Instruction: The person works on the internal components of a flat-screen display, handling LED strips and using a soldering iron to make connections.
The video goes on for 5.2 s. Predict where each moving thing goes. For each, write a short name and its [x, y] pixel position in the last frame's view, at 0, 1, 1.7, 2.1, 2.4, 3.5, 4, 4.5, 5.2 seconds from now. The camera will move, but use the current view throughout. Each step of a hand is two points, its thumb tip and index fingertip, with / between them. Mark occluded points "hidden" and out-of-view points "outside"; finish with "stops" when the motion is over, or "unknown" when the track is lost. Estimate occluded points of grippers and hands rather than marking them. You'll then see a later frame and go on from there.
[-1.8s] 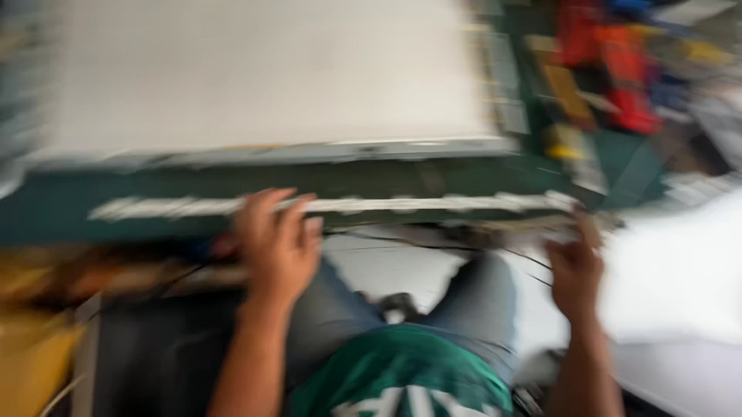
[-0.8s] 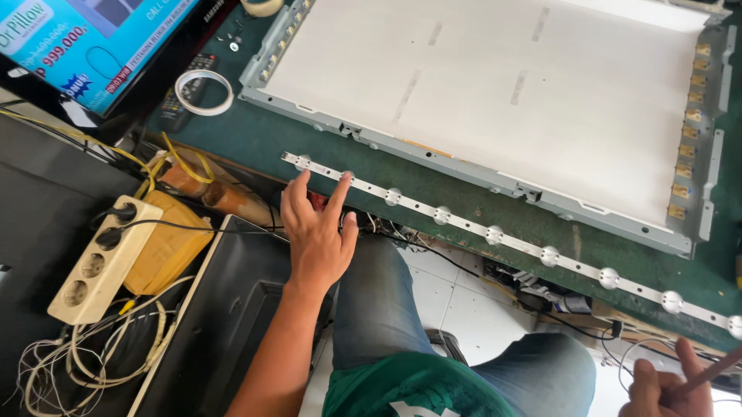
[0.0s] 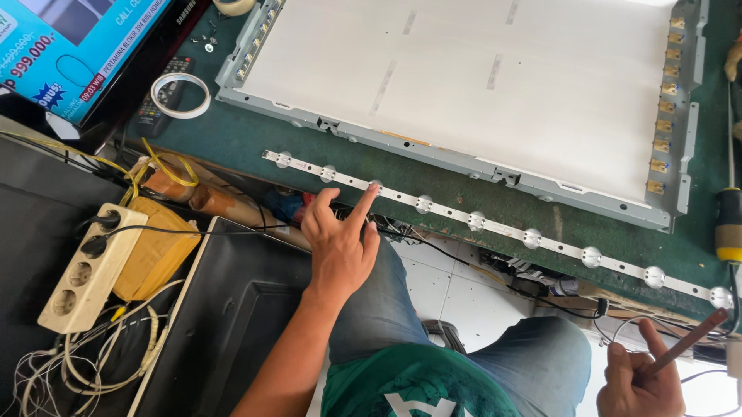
white LED backlight strip: [470, 219] [470, 219] [470, 219] [470, 219] [441, 212] [396, 198] [408, 180] [451, 28] [475, 16]
orange hacksaw blade: [678, 347] [686, 357] [721, 384] [721, 393] outside [617, 303] outside outside outside
left hand: [371, 230]/[376, 197] [465, 272]/[473, 222] [538, 294]/[555, 248] [582, 298]/[595, 260] [551, 264]/[570, 255] [553, 258]/[560, 246] [602, 242]/[608, 229] outside outside
right hand: [619, 352]/[646, 330] [611, 362]/[640, 341] [622, 382]/[649, 359] [619, 388]/[646, 368] [656, 408]/[638, 386] [572, 334]/[548, 320] [673, 331]/[653, 311] outside [668, 174]/[673, 152]

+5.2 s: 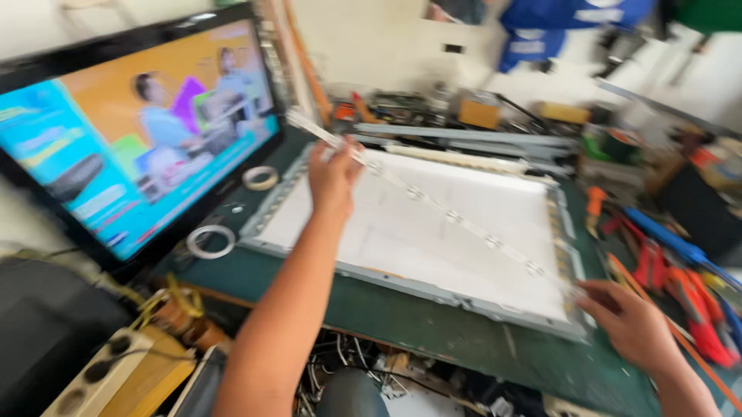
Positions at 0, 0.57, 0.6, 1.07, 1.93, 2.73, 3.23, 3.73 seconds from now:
white LED backlight strip: [435, 205] [427, 242] [425, 242] [419, 262] [403, 241] [414, 261] [428, 302] [443, 270]
display chassis with white reflector: [429, 232] [429, 232] [429, 232] [429, 232] [424, 228] [415, 244] [422, 282] [436, 277]
left hand: [353, 145]/[337, 142] [299, 197]/[287, 190] [296, 196]/[278, 187] [293, 229]/[298, 220] [301, 210]/[301, 195] [290, 215]/[289, 199] [272, 263]/[271, 248] [297, 226]/[297, 219]
right hand: [582, 310]/[581, 294] [571, 311]/[569, 293] [568, 310]/[567, 291] [557, 313]/[552, 297] [574, 301]/[565, 289] [590, 324]/[602, 317] [611, 369]/[624, 351] [601, 326]/[608, 308]

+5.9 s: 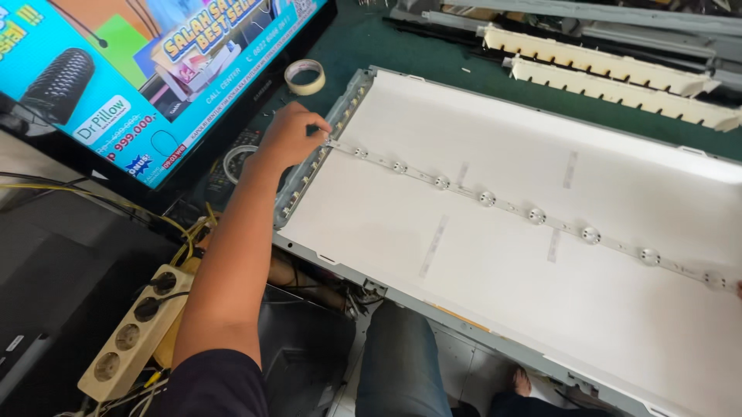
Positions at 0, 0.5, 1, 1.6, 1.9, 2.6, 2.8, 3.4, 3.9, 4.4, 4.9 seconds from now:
white LED backlight strip: [510, 207] [517, 207] [515, 202] [514, 202] [467, 186] [519, 185] [528, 173] [617, 161] [679, 150] [735, 112] outside
display chassis with white reflector: [510, 226] [510, 226] [510, 226] [510, 226] [510, 226] [510, 226] [510, 226] [510, 226] [479, 204] [479, 208] [494, 193]
left hand: [328, 138]/[336, 131] [337, 153]/[344, 147] [341, 152]/[343, 147] [353, 152]/[360, 142] [366, 143]/[371, 133] [337, 115]/[334, 116] [323, 98]/[323, 92] [366, 44]/outside [334, 134]/[312, 147] [326, 141]/[310, 136] [315, 115]/[313, 116]

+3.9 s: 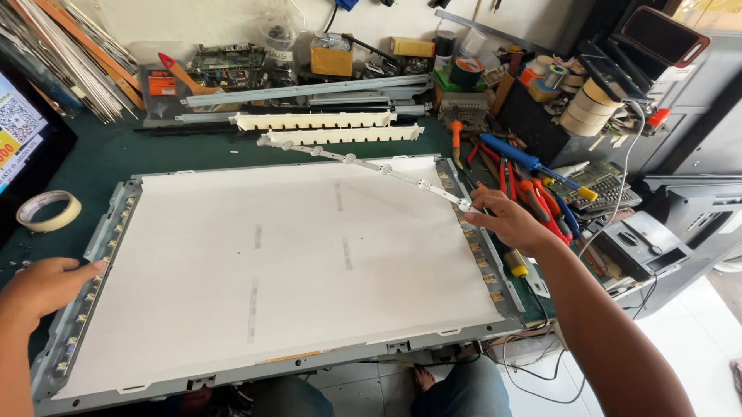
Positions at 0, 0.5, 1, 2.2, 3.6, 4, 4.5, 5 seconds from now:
white LED backlight strip: [386, 169] [398, 139] [420, 98] [395, 108] hidden [293, 298] [286, 304] [284, 336]
orange hacksaw blade: [525, 229] [525, 229] [525, 229] [525, 229] [525, 229] [525, 229] [542, 235] [555, 254]
display chassis with white reflector: [296, 261] [290, 265] [291, 248] [292, 193] stops
left hand: [109, 263]/[88, 289] [105, 274]/[82, 278] [73, 255]/[73, 256] [119, 180]/[115, 182] unknown
right hand: [469, 222]/[470, 223] [458, 209]/[459, 209] [471, 186]/[481, 195] [452, 173]/[449, 159] [451, 405]/[447, 395] [547, 291]/[548, 287] [536, 244]/[534, 237] [557, 319]/[548, 312]

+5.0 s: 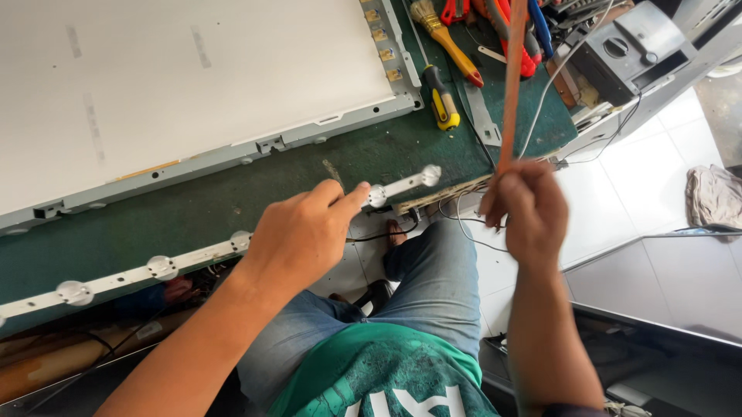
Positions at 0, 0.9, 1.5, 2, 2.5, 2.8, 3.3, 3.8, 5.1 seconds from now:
white LED backlight strip: [162, 268] [183, 230] [193, 237] [199, 240] [202, 243] [202, 244] [205, 239] [198, 243] [197, 238]
orange hacksaw blade: [511, 104] [429, 228] [414, 209] [411, 211] [406, 209] [404, 210] [403, 210] [409, 210] [403, 216]
left hand: [344, 213]/[366, 197] [328, 208]/[357, 190] [343, 216]/[366, 200] [346, 218]/[370, 198] [345, 220]/[371, 198] [346, 222]/[369, 200] [390, 213]/[387, 191] [387, 208]/[385, 198] [386, 196]/[387, 200]
right hand: [509, 187]/[501, 178] [440, 277]/[425, 279] [426, 254]/[404, 252] [425, 253]/[404, 253] [423, 249]/[404, 254] [422, 250]/[403, 255] [420, 250]/[401, 257] [423, 251]/[403, 259] [417, 243]/[406, 267]

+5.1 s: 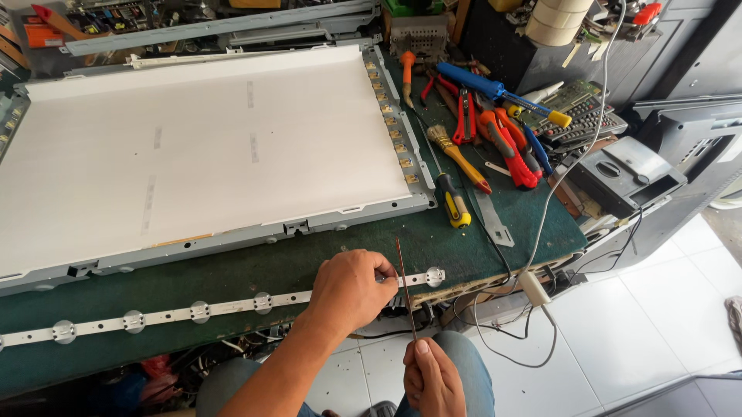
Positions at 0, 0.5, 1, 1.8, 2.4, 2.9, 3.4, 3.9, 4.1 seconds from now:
orange hacksaw blade: [410, 315] [409, 315] [408, 314] [408, 313] [408, 315] [408, 316] [408, 314] [408, 319] [405, 290]

